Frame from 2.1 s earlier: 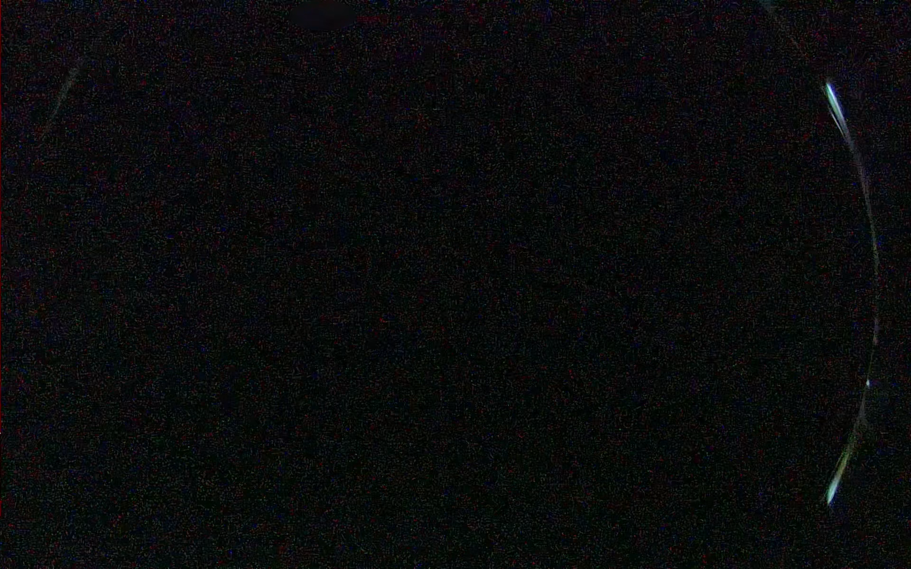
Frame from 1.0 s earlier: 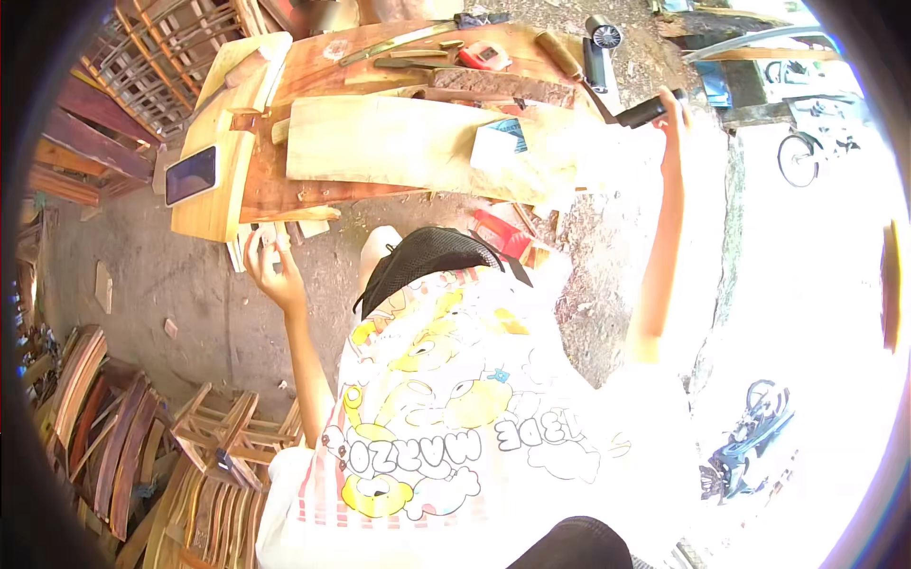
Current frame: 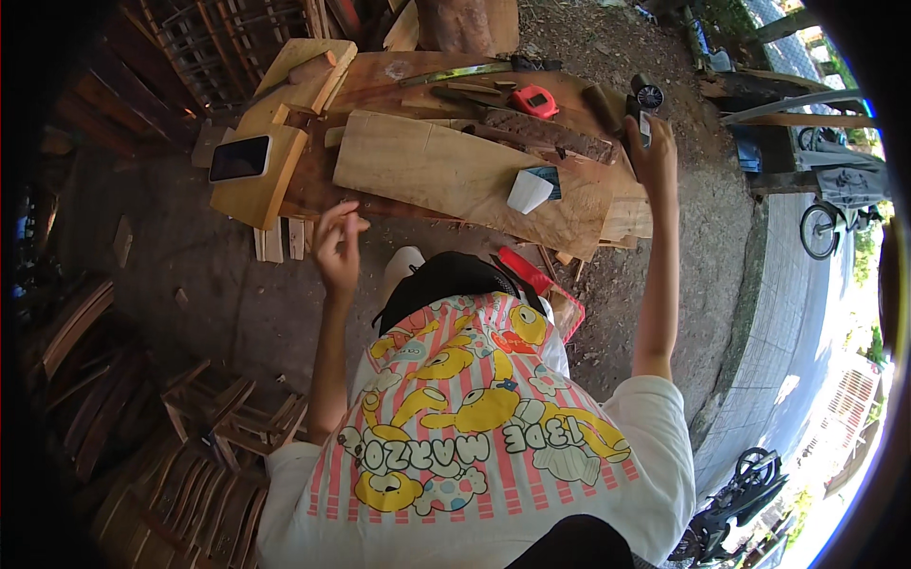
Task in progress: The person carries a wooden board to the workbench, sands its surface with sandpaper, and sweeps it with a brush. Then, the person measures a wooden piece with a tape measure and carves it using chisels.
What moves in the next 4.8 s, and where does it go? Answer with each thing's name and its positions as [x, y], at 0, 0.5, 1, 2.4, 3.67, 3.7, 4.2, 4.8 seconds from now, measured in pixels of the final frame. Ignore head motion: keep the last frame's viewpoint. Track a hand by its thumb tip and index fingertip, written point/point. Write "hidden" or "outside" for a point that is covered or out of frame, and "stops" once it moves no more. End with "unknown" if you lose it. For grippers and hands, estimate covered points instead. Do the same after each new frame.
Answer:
folded blue and white sandpaper: [534, 189] [561, 201] [539, 196] [363, 146] [413, 191] [389, 186] [514, 199] [515, 229]
left hand: [365, 221]/[363, 215] [548, 230]/[570, 203] [506, 214]/[539, 198] [376, 181]/[381, 152] [405, 221]/[419, 197] [386, 217]/[396, 192] [498, 235]/[519, 221] [418, 187]/[404, 146]
right hand: [626, 122]/[639, 119] [596, 236]/[606, 220] [587, 231]/[598, 214] [592, 233]/[597, 222] [591, 237]/[593, 227] [592, 240]/[593, 230] [522, 250]/[524, 216] [525, 250]/[528, 217]

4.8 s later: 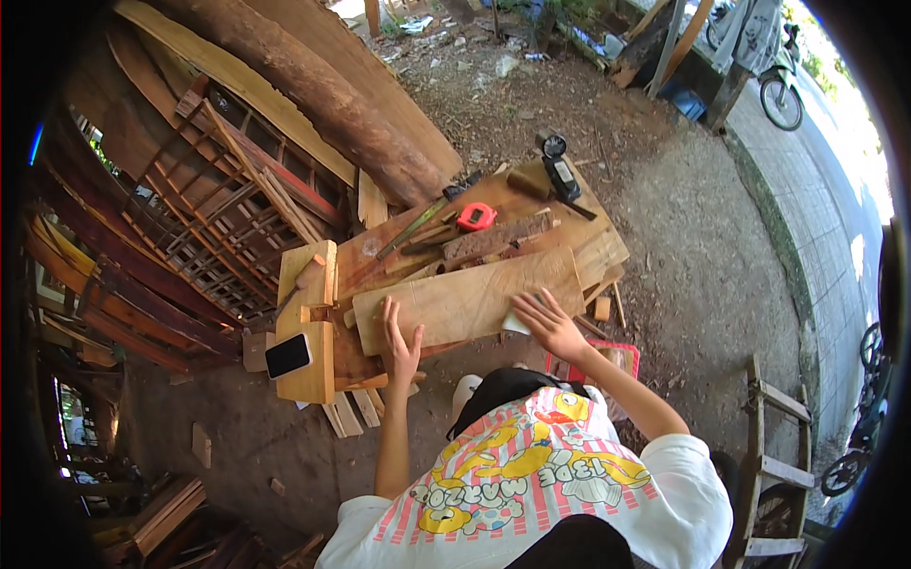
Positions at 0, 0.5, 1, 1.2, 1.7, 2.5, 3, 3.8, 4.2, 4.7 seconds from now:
wide light wooden board: [468, 302] [468, 302] [468, 302] [468, 302] [468, 302] [468, 302] [471, 332] [477, 321] stops
folded blue and white sandpaper: [518, 320] [488, 325] [463, 319] [492, 296] [465, 294] [581, 233] stops
right hand: [534, 331]/[519, 306] [512, 336]/[490, 314] [483, 330]/[461, 307] [513, 308]/[495, 283] [484, 307]/[464, 283] [592, 251]/[597, 235] [588, 309]/[591, 309] [589, 288]/[595, 293] [604, 287]/[601, 287] [537, 279]/[532, 274]

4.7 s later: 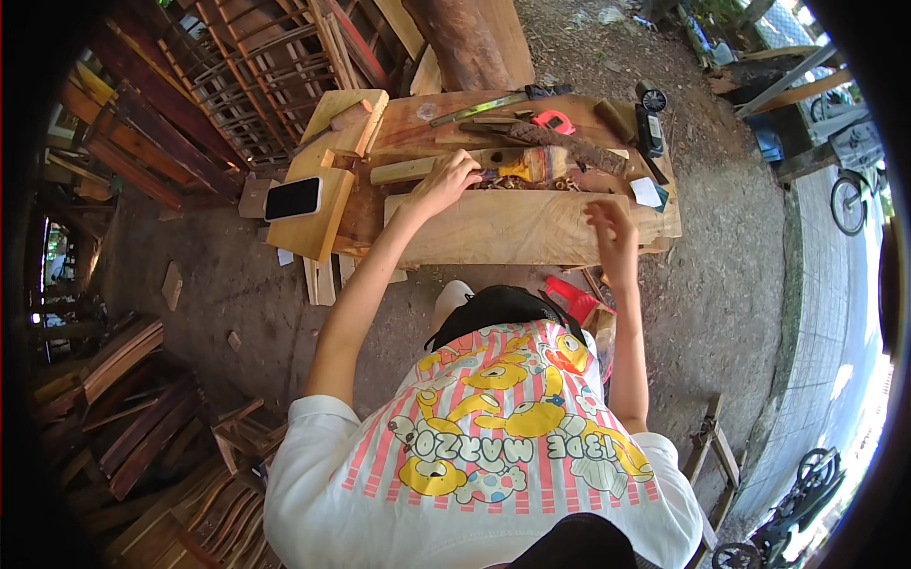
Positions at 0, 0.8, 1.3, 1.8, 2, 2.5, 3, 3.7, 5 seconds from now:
yellow-handled paintbrush: [518, 168] [505, 200] [656, 220] [634, 246] [681, 265] [630, 268] [487, 255] [428, 227] [316, 254]
left hand: [480, 181]/[475, 167] [402, 226]/[396, 210] [424, 247]/[401, 212] [420, 245]/[398, 212] unknown
right hand: [594, 211]/[591, 205] [491, 205]/[487, 190] [638, 212]/[642, 198] [627, 246]/[627, 241] [668, 256]/[667, 252] [627, 268]/[621, 264] [507, 262]/[507, 246] [587, 230]/[585, 216] [655, 255]/[652, 245]

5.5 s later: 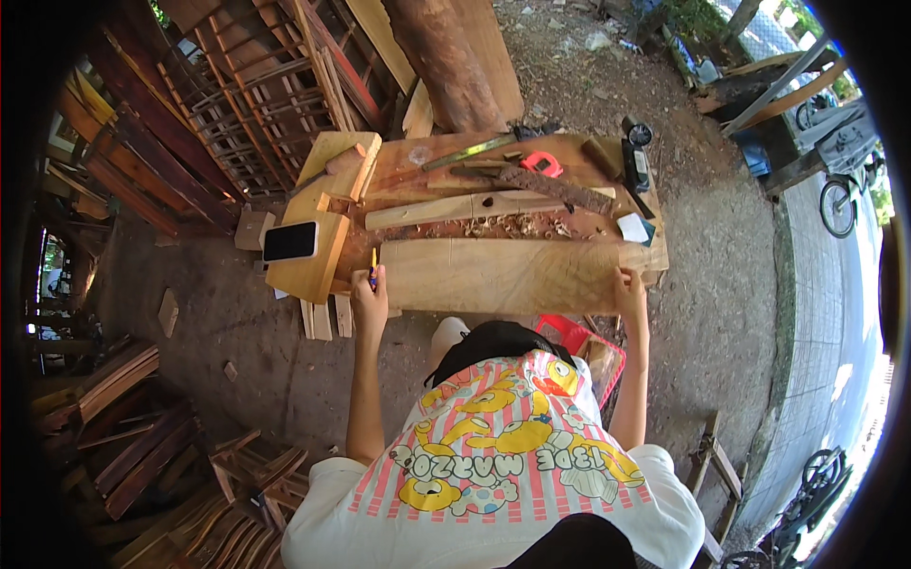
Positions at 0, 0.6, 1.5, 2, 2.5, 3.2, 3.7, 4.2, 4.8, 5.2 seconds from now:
wide light wooden board: [501, 276] [524, 257] [511, 271] [513, 262] stops
yellow-handled paintbrush: [374, 276] [363, 296] [386, 317] [385, 302] [589, 265] [333, 289] [575, 253] [537, 225] [416, 224] [617, 253]
left hand: [382, 268]/[378, 279] [361, 266]/[373, 270] [392, 292]/[390, 279] [393, 275]/[387, 265] [611, 245]/[621, 258] [321, 268]/[336, 265] [596, 246]/[600, 242] [531, 193]/[541, 205] [428, 207]/[432, 206] [637, 246]/[635, 244]
right hand: [615, 270]/[618, 271] [698, 262]/[668, 253] [650, 289]/[641, 289] [638, 297]/[635, 292] [643, 319]/[636, 308] [662, 286]/[660, 277] [605, 296]/[606, 277] [643, 336]/[646, 315] [576, 256]/[563, 239] [646, 339]/[644, 321]

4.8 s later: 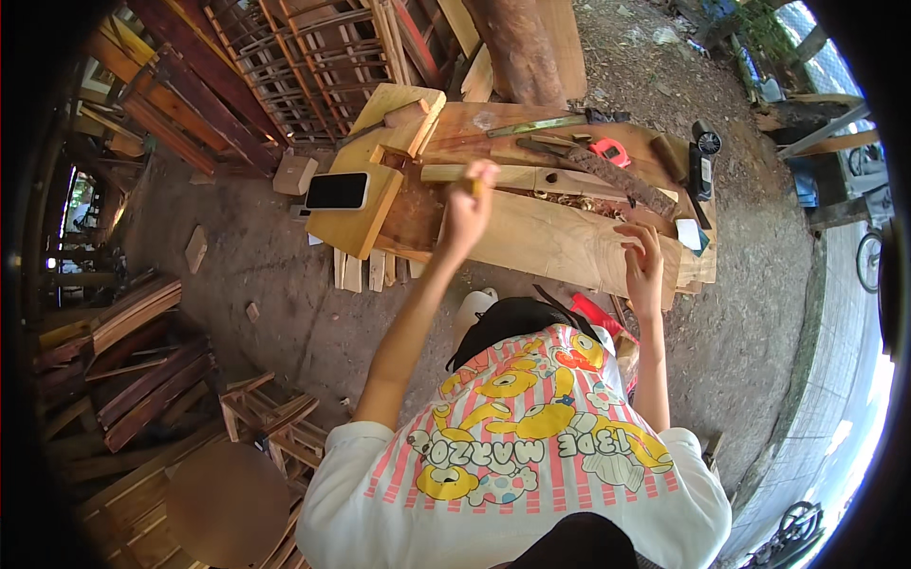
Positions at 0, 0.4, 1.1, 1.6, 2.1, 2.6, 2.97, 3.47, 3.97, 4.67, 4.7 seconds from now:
yellow-handled paintbrush: [473, 192] [670, 255] [470, 217] [577, 246] [694, 315] [491, 235] [511, 199] [701, 275] [445, 210] [696, 296] [684, 292]
left hand: [487, 176]/[491, 176] [691, 252]/[689, 250] [459, 189]/[471, 196] [606, 241]/[609, 233] [635, 309]/[650, 284] [455, 237]/[422, 211] [454, 239]/[427, 213] [449, 239]/[438, 214] [426, 237]/[418, 214] [422, 235]/[426, 214] [422, 235]/[427, 214]
right hand: [630, 251]/[620, 231] [681, 347]/[683, 328] [650, 273]/[644, 255] [565, 261]/[572, 241] [678, 306]/[679, 311] [500, 237]/[512, 223] [493, 211]/[498, 210] [685, 269]/[688, 274] [441, 231]/[449, 222] [678, 290]/[681, 294] [665, 288]/[672, 291]

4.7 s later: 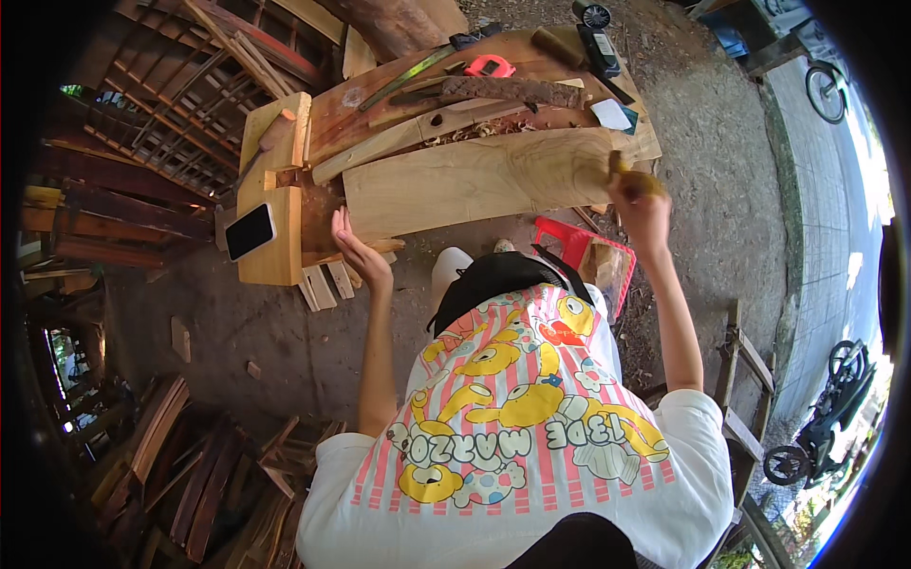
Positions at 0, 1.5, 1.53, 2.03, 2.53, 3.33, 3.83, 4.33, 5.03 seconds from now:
wide light wooden board: [483, 179] [483, 179] [483, 179] [483, 179] [483, 179] [483, 179] [483, 179] [476, 177] [462, 206]
yellow-handled paintbrush: [633, 181] [493, 181] [467, 185] [401, 169] [649, 156] [466, 154] [690, 180] [616, 193] [646, 172]
left hand: [340, 231]/[340, 209] [329, 241]/[340, 211] [329, 241]/[341, 210] [334, 239]/[339, 214] [341, 231]/[349, 211] [363, 227]/[349, 211] [355, 207]/[341, 199] [351, 187]/[359, 194] [320, 272]/[344, 270]
right hand: [610, 184]/[620, 184] [511, 194]/[512, 179] [482, 195]/[479, 178] [389, 193]/[394, 191] [630, 159]/[636, 167] [447, 169]/[453, 170] [675, 176]/[682, 185] [622, 177]/[619, 188] [648, 170]/[645, 135]

